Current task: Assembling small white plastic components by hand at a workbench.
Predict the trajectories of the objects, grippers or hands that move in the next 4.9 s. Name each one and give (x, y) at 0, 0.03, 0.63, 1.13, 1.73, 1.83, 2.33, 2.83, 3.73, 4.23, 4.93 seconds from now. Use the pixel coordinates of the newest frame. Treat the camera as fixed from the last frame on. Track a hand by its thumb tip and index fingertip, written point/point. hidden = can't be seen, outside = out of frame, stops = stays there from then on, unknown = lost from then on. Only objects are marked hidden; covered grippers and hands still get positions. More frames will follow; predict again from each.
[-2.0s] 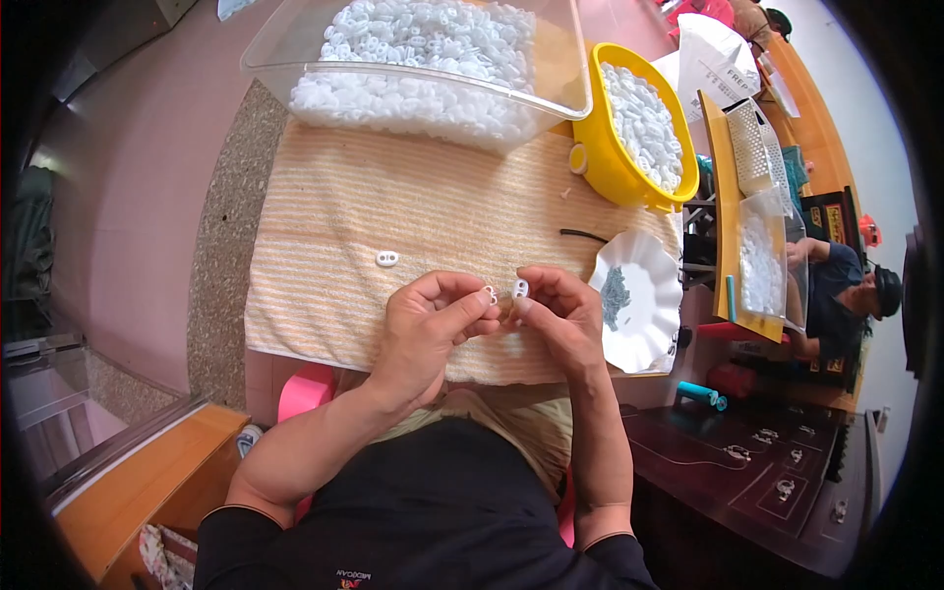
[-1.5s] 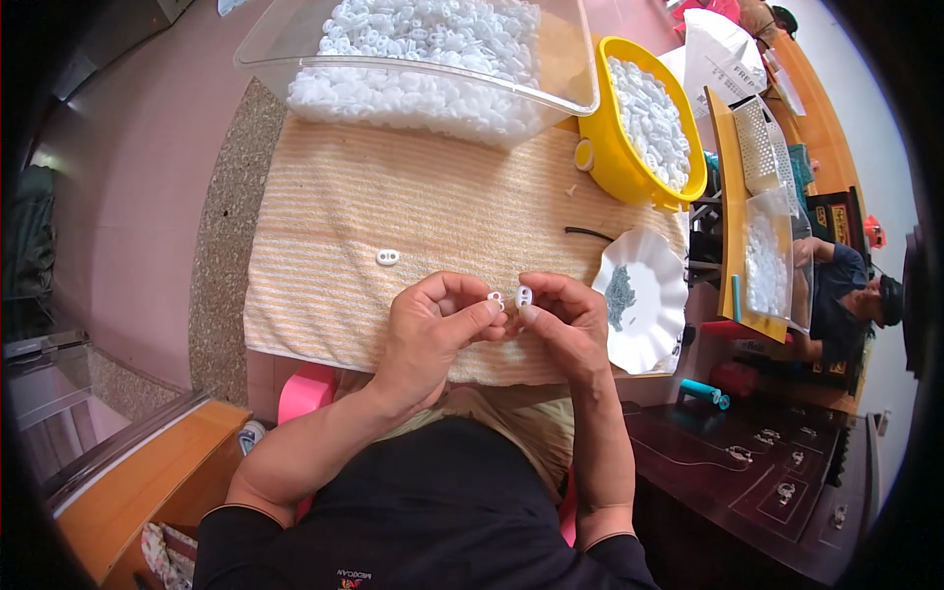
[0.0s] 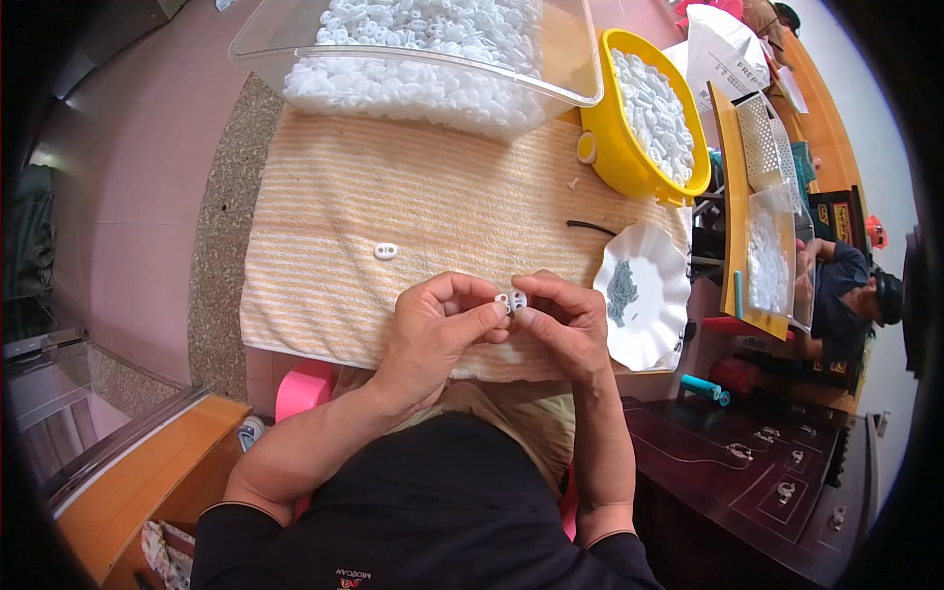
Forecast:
white plastic cord lock insert: (503, 302) (503, 302) (507, 305) (514, 309) (520, 316) (520, 316) hidden hidden hidden hidden hidden
white two-hole plastic shell: (518, 301) (518, 301) (519, 305) (525, 309) (530, 317) (531, 319) (525, 327) (521, 328) hidden hidden hidden
white two-hole plastic shell: (385, 251) (385, 251) (385, 251) (385, 251) (385, 251) (385, 251) (385, 251) (385, 251) (385, 251) (385, 251) (467, 255)
left hand: (501, 304)/(498, 295) (502, 304)/(498, 295) (504, 309)/(502, 301) (507, 311)/(507, 306) (512, 320)/(507, 316) (512, 320)/(507, 316) (514, 328)/(505, 330) (514, 331)/(503, 332) (522, 328)/(525, 324) (558, 413)/(553, 406) (553, 399)/(548, 398)
right hand: (519, 314)/(512, 283) (519, 314)/(512, 283) (518, 320)/(511, 286) (522, 324)/(518, 289) (526, 333)/(520, 296) (527, 336)/(521, 296) (520, 346)/(518, 305) (516, 342)/(513, 308) (699, 168)/(706, 153) (439, 256)/(428, 236) (472, 262)/(474, 246)

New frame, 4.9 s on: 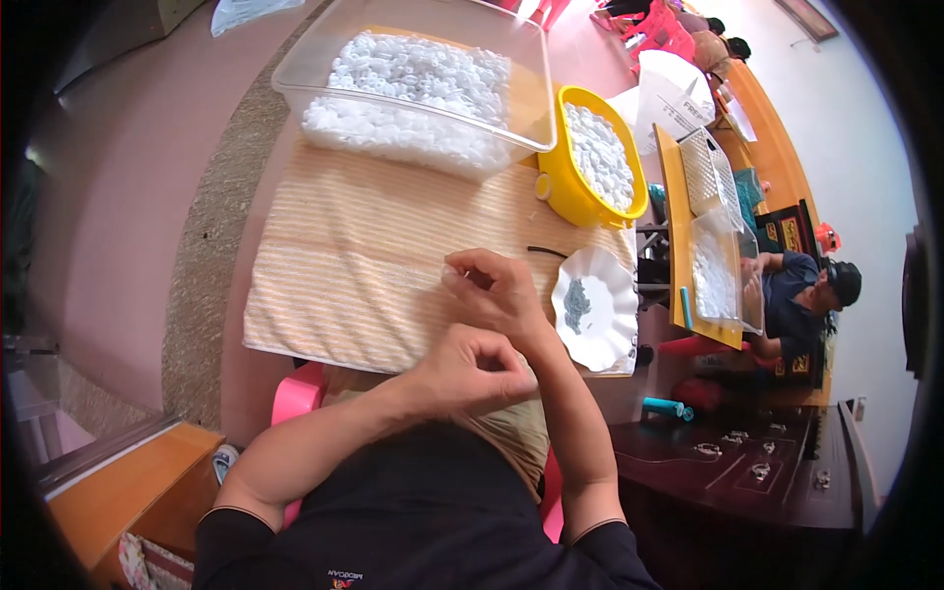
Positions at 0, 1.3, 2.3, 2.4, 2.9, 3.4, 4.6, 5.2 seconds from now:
handful of white plastic parts: hidden hidden hidden hidden hidden (457, 95) (435, 230) (442, 245)
left hand: (527, 383)/(522, 385) (501, 318)/(497, 329) (499, 309)/(497, 327) (498, 307)/(495, 326) (494, 303)/(492, 321) (471, 276)/(473, 293) (405, 250)/(414, 252) (405, 252)/(418, 256)
right hand: (452, 278)/(453, 266) (495, 104)/(492, 97) (427, 159)/(433, 142) (428, 158)/(437, 144) (430, 146)/(434, 141) (429, 89)/(442, 95) (428, 245)/(440, 225) (446, 239)/(445, 211)

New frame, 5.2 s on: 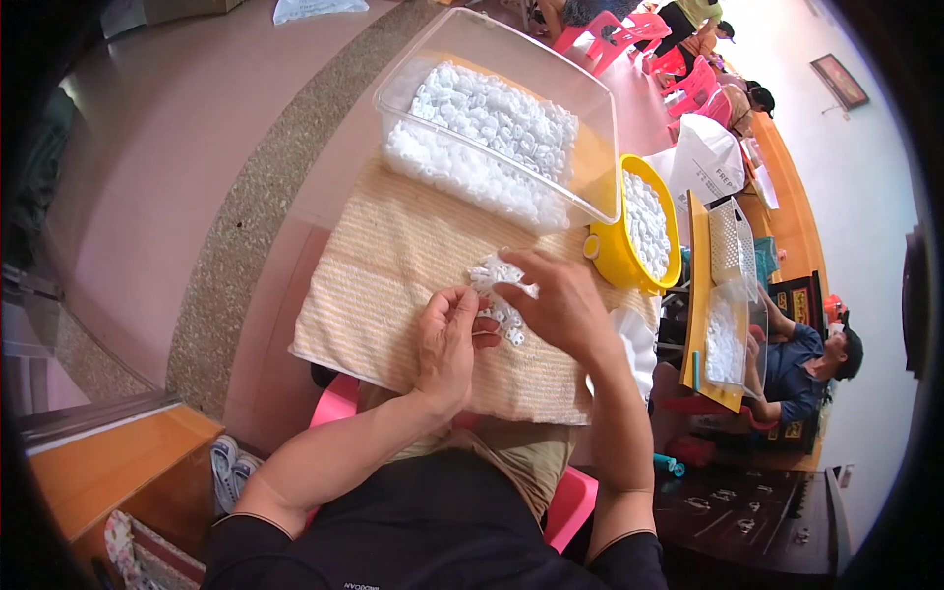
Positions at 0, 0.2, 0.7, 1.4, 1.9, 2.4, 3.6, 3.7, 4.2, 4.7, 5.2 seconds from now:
handful of white plastic parts: hidden hidden hidden hidden (516, 138) (599, 136) (495, 275) (494, 277) (503, 281) stops
left hand: (470, 291)/(478, 295) (474, 293)/(480, 299) (485, 304)/(489, 307) (482, 303)/(491, 311) (482, 296)/(492, 305) (484, 293)/(488, 299) (474, 284)/(480, 289) (474, 285)/(480, 289) (477, 285)/(482, 289) (483, 292)/(483, 292) (487, 294)/(487, 294)
right hand: (510, 285)/(512, 259) (578, 198)/(582, 184) (498, 196)/(487, 163) (486, 188)/(482, 187) (495, 143)/(517, 153) (571, 131)/(573, 148) (500, 291)/(507, 270) (502, 295)/(507, 274) (551, 329)/(554, 315) (542, 353)/(541, 344) (551, 349)/(554, 337)

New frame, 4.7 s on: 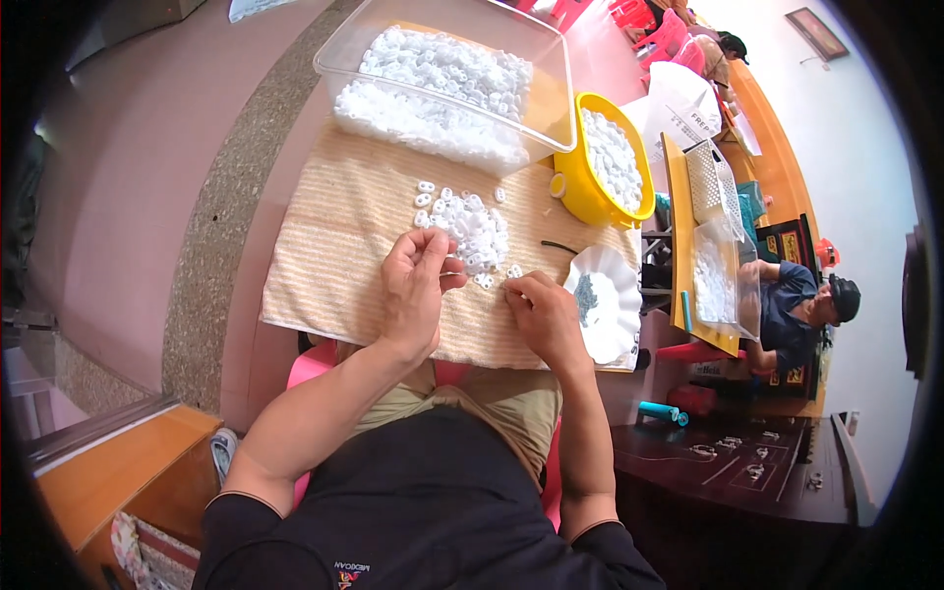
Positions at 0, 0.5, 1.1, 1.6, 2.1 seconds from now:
right hand: (515, 296)/(513, 286) (524, 291)/(526, 278) (521, 242)/(519, 228) (516, 225)/(498, 209) (517, 244)/(505, 224)

